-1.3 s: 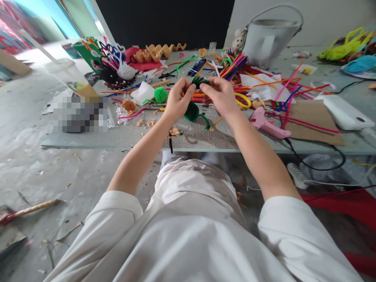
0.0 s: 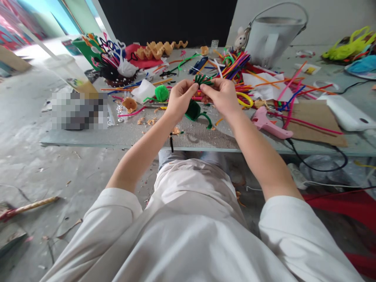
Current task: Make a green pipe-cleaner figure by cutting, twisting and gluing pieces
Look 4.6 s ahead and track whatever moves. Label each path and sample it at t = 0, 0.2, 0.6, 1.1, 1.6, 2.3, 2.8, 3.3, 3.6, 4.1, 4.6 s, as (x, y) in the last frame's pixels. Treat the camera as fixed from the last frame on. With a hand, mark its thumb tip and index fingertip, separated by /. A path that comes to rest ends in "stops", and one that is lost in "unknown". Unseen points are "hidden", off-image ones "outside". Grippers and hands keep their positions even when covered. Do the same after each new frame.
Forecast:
left hand: (200, 80)/(194, 93) (199, 80)/(193, 93) (199, 81)/(196, 93) (199, 84)/(193, 94) (200, 87)/(192, 96) (197, 92)/(193, 99) (202, 84)/(194, 94) (201, 86)/(193, 95) (204, 87)/(194, 95) (203, 83)/(195, 97) (202, 81)/(192, 96)

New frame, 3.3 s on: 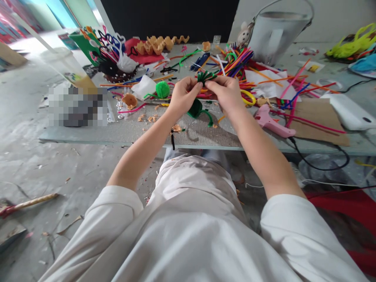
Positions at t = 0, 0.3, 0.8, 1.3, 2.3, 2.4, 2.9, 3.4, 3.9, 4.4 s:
right hand: (202, 80)/(205, 86) (202, 78)/(206, 86) (212, 69)/(220, 82) (227, 65)/(227, 72) (231, 58)/(223, 82) (209, 72)/(210, 82) (204, 80)/(209, 84) (201, 80)/(208, 88) (205, 75)/(214, 83) (208, 74)/(214, 77)

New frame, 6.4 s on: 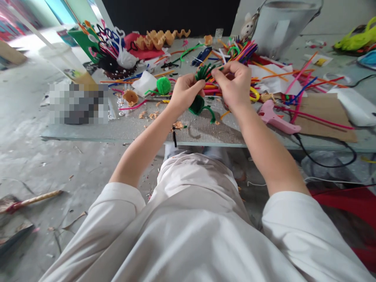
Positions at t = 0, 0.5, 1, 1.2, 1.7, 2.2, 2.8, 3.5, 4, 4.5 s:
dark green pipe-cleaner wing: (204, 73) (203, 73) (206, 73) (207, 72) (207, 75) (198, 69) (200, 74) (173, 63) (191, 60) (210, 68)
pink hot glue gun: (274, 117) (274, 117) (274, 117) (274, 117) (274, 117) (270, 112) (255, 71) (274, 69) (280, 57) (260, 72)
tan shell-like scrap: (267, 97) (267, 97) hidden hidden hidden hidden (220, 73) (186, 70) (168, 103) hidden
left hand: (204, 80)/(200, 92) (204, 79)/(198, 92) (206, 79)/(201, 92) (205, 77)/(203, 88) (203, 84)/(202, 77) (198, 77)/(198, 80) (200, 76)/(192, 88) (175, 69)/(176, 74) (190, 67)/(184, 76) (209, 72)/(200, 83)
right hand: (207, 66)/(217, 75) (217, 57)/(223, 71) (307, 24)/(267, 40) (245, 46)/(221, 70) (221, 96)/(220, 74) (262, 122)/(270, 103) (252, 75)/(256, 75) (249, 83)/(258, 84) (252, 72)/(258, 72) (241, 81)/(251, 84)

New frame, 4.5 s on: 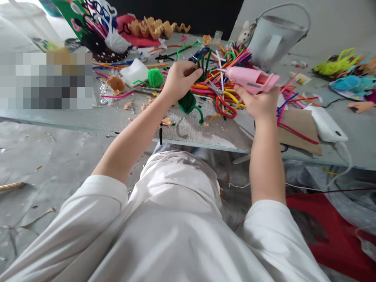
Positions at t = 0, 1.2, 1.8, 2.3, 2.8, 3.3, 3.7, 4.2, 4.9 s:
dark green pipe-cleaner wing: (203, 67) (208, 72) (207, 72) (207, 71) (207, 71) (211, 80) (208, 79) (221, 77) (227, 71)
dark green pipe-cleaner swan body: (187, 103) (187, 103) (187, 103) (187, 103) (187, 103) (187, 103) (187, 103) (186, 99) (185, 81)
pink hot glue gun: (250, 79) (234, 86) (236, 86) (233, 88) (232, 91) (249, 114) (261, 115) stops
left hand: (202, 71)/(192, 81) (205, 76)/(205, 87) (205, 76)/(201, 87) (203, 74)/(199, 85) (203, 72)/(194, 82) (209, 81)/(206, 88) (203, 77)/(206, 77) (186, 118)/(191, 87) (179, 72)/(185, 71)
right hand: (232, 85)/(241, 90) (217, 93)/(228, 93) (221, 91)/(230, 93) (221, 93)/(227, 95) (221, 96)/(230, 99) (242, 124)/(256, 96) (205, 84)/(212, 82) (220, 73)/(229, 75) (232, 68)/(232, 72)

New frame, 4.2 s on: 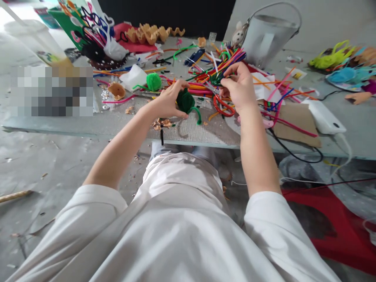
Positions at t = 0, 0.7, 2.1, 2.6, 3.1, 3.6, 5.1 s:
dark green pipe-cleaner wing: (217, 78) (222, 72) (202, 99) (201, 95) (201, 92) (198, 91) (195, 89)
dark green pipe-cleaner swan body: (185, 101) (183, 84) (186, 82) (187, 84) stops
left hand: (186, 119)/(189, 89) (177, 76)/(183, 74) (190, 103)/(184, 73) (189, 106)/(183, 77) (189, 107)/(187, 81) (191, 104)/(184, 86) (191, 95)/(188, 84)
right hand: (216, 74)/(225, 75) (226, 69)/(227, 72) (201, 102)/(205, 100) (202, 96)/(204, 98) (200, 90)/(201, 92) (196, 88)/(196, 91) (191, 84)/(193, 86)

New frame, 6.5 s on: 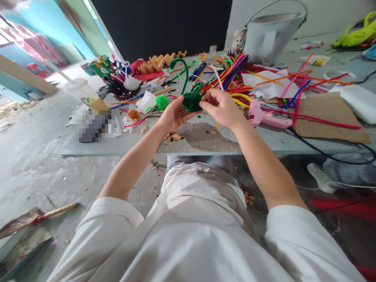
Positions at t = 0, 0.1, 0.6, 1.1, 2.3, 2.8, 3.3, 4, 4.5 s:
left hand: (184, 95)/(193, 100) (186, 96)/(193, 99) (186, 96)/(192, 100) (191, 102)/(191, 100) (191, 106)/(189, 101) (193, 104)/(191, 104) (189, 98)/(189, 103) (195, 105)/(196, 108) (193, 99)/(193, 105)
right hand: (195, 104)/(203, 105) (196, 104)/(201, 103) (195, 108)/(190, 102) (195, 103)/(200, 95) (191, 108)/(198, 108) (192, 106)/(202, 107) (193, 112)/(196, 95) (195, 101)/(199, 101) (201, 94)/(204, 97)

